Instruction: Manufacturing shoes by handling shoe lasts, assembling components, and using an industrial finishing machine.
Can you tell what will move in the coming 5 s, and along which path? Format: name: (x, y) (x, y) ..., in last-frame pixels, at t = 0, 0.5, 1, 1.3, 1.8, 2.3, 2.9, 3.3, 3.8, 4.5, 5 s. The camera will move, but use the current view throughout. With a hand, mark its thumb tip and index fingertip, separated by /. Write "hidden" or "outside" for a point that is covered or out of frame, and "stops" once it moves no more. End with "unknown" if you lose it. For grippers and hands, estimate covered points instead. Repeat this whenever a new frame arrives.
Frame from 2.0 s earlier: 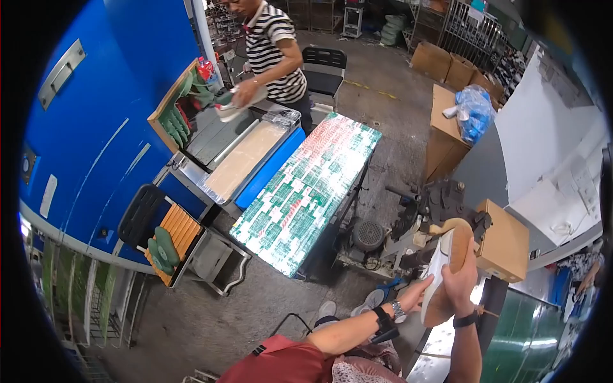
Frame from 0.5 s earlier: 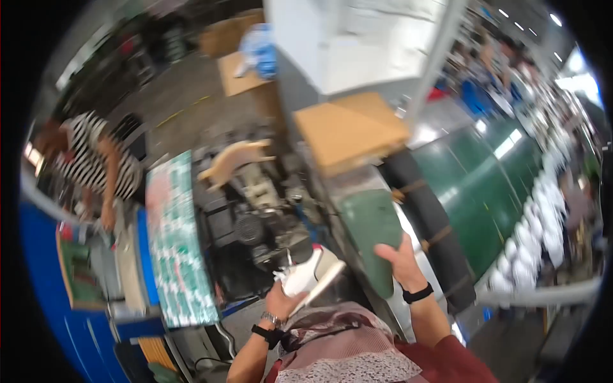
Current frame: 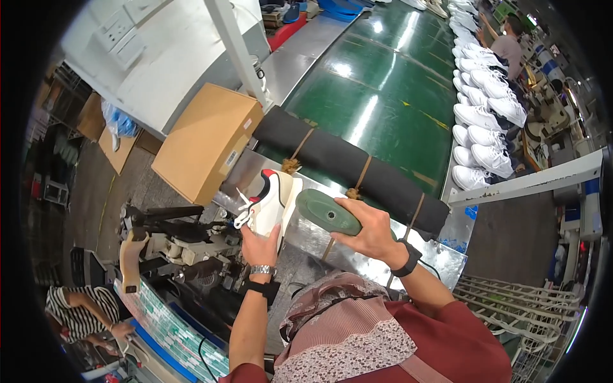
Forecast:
white sneaker with red heel: (271, 203) (296, 237) (282, 286) stops
green shoe last: (328, 213) (336, 250) hidden hidden hidden hidden hidden (347, 318) stops
white wire rack cart: (508, 321) (508, 321) (508, 321) (508, 321) (508, 321) (508, 321) outside (531, 369) (520, 372) (500, 382) outside
left hand: (279, 228)/(252, 224) (321, 242)/(309, 225) (299, 269)/(292, 264) (294, 339)/(290, 337) (349, 358)/(352, 356) (459, 325)/(456, 325) (541, 312)/(538, 312) (519, 343)/(526, 333) (515, 360)/(524, 340) (557, 245)/(556, 238) outside
right hand: (336, 235)/(338, 201) (357, 238)/(356, 219) (370, 200)/(359, 203) (349, 208)/(337, 209) (284, 257)/(273, 254) outside outside outside outside outside outside

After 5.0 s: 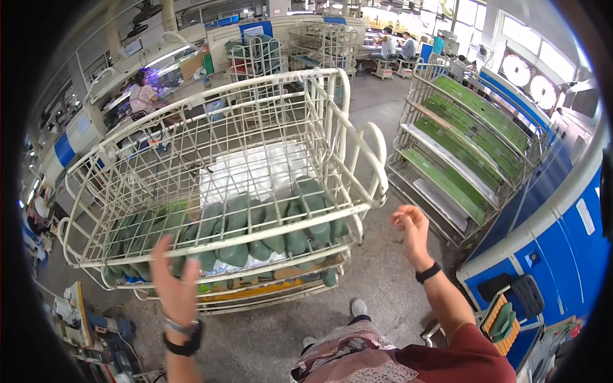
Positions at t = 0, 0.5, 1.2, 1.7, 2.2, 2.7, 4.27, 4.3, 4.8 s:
white wire rack cart: (230, 196) (264, 166) (219, 195) (214, 228) (197, 308) (211, 313) (165, 299) (159, 304) (181, 371)
left hand: (187, 264)/(164, 239) (364, 228)/(311, 219) (338, 211)/(319, 216) (258, 341)/(244, 338) unknown
right hand: (396, 215)/(393, 211) (324, 127)/(319, 127) (310, 118)/(301, 119) (339, 144)/(328, 144) (305, 339)/(292, 345) (273, 340)/(243, 326) (166, 356)/(160, 339) (164, 357)/(158, 340) (132, 317)/(129, 309)

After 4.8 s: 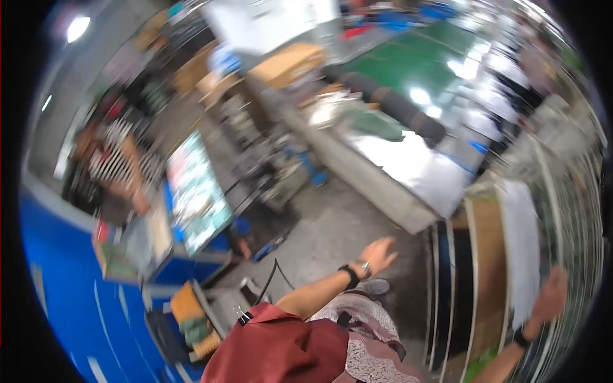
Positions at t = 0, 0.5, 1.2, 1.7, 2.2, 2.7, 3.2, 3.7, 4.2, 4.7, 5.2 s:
white sneaker with red heel: (330, 108) (330, 108) (330, 108) (330, 108) (330, 108) (330, 108) (330, 108) (330, 108) (330, 108) (330, 108) (347, 84)
green shoe last: (375, 124) (375, 124) (375, 124) (375, 124) (375, 124) (375, 124) (375, 124) (375, 124) (375, 124) (375, 124) (388, 118)
white wire rack cart: (517, 268) (538, 196) stops
white sneaker with red heel: hidden (195, 212) (224, 197) (276, 108) (263, 94) (260, 97) (271, 96) (287, 136) (286, 138) (361, 110) (362, 97)
green shoe last: hidden (176, 218) (211, 157) (253, 103) hidden hidden hidden (254, 102) (309, 67) (393, 99) (398, 101)
left hand: (396, 255)/(392, 241) (244, 267)/(231, 254) (218, 212)/(216, 203) (273, 129)/(270, 105) (274, 117)/(251, 104) (276, 122)/(286, 126) (264, 103)/(283, 92) (270, 134)/(281, 132) (277, 142)/(277, 142) (362, 107)/(356, 102) (360, 91)/(349, 93)

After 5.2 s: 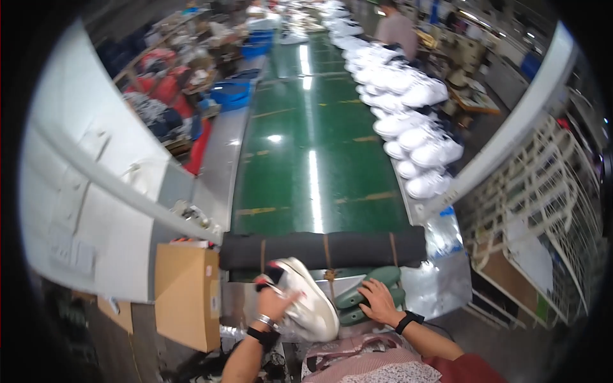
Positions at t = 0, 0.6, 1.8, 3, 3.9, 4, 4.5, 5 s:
white sneaker with red heel: (287, 311) (275, 192) stops
green shoe last: (369, 309) (376, 302) hidden (365, 304) (365, 304) (365, 304) (365, 304) (386, 308)
white sneaker with red heel: (308, 299) (265, 168) stops
green shoe last: (366, 285) (377, 284) hidden (377, 282) (377, 282) (377, 282) (356, 284) (355, 304)
pair of green shoe lasts: outside outside outside (472, 330) hidden hidden hidden hidden
left hand: (298, 293)/(282, 297) (320, 253)/(312, 240) outside (469, 336)/(467, 338) (431, 320)/(427, 314) (429, 332)/(426, 325) (348, 304)/(327, 291) (359, 317)/(350, 315)
right hand: (362, 308)/(360, 291) (344, 308)/(376, 309) outside (483, 337)/(481, 334) (443, 282)/(442, 279) (441, 285)/(440, 281) (404, 356)/(399, 342) (378, 338)/(388, 319)

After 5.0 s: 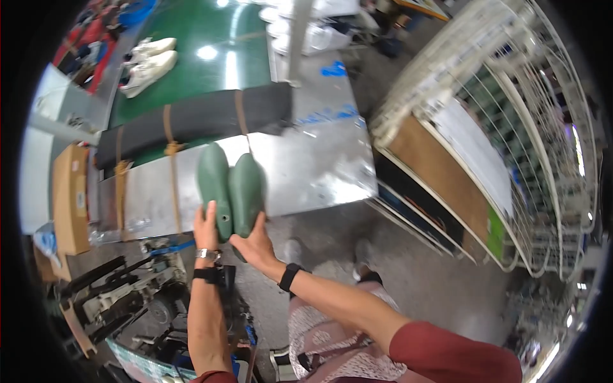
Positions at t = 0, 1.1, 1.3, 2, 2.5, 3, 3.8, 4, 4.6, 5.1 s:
pair of white sneakers: hidden hidden hidden outside outside outside (187, 57) stops
left hand: (214, 203)/(213, 204) (375, 193)/(374, 181) (364, 222)/(362, 208) outside outside outside (165, 78)/(168, 84) (175, 235)/(169, 232) (192, 382)/outside outside
right hand: (235, 236)/(258, 211) (392, 190)/(392, 186) (373, 190)/(367, 193) (206, 333)/(191, 327) (185, 382)/(175, 379) (176, 231)/(170, 218) (225, 127)/(222, 101) (224, 118)/(213, 97) (164, 373)/(154, 373) outside

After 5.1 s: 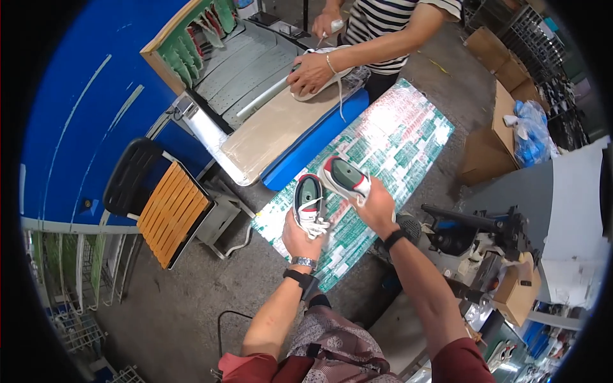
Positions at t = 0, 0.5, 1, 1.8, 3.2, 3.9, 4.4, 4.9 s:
white sneaker with red heel: (309, 206) (465, 306) (454, 369) (485, 314) (440, 361) (481, 336) (480, 342) (480, 342)
green shoe last: (308, 194) (439, 326) (466, 343) hidden (487, 311) outside outside outside
white sneaker with red heel: (349, 182) (437, 362) outside outside outside outside (433, 375) (473, 347)
left hand: (322, 227)/(295, 209) (420, 310)/(413, 288) (436, 363)/(438, 360) (475, 304)/(476, 313) (413, 361)/(411, 352) (450, 335)/(459, 319) (436, 349)/(448, 334) (467, 342)/(465, 338)
right hand: (354, 198)/(367, 180) (432, 367)/(445, 367) (451, 376)/(460, 357) (493, 303)/(515, 293) (489, 331)/(479, 316) outside (425, 380)/(439, 379) (475, 364)/(493, 348)

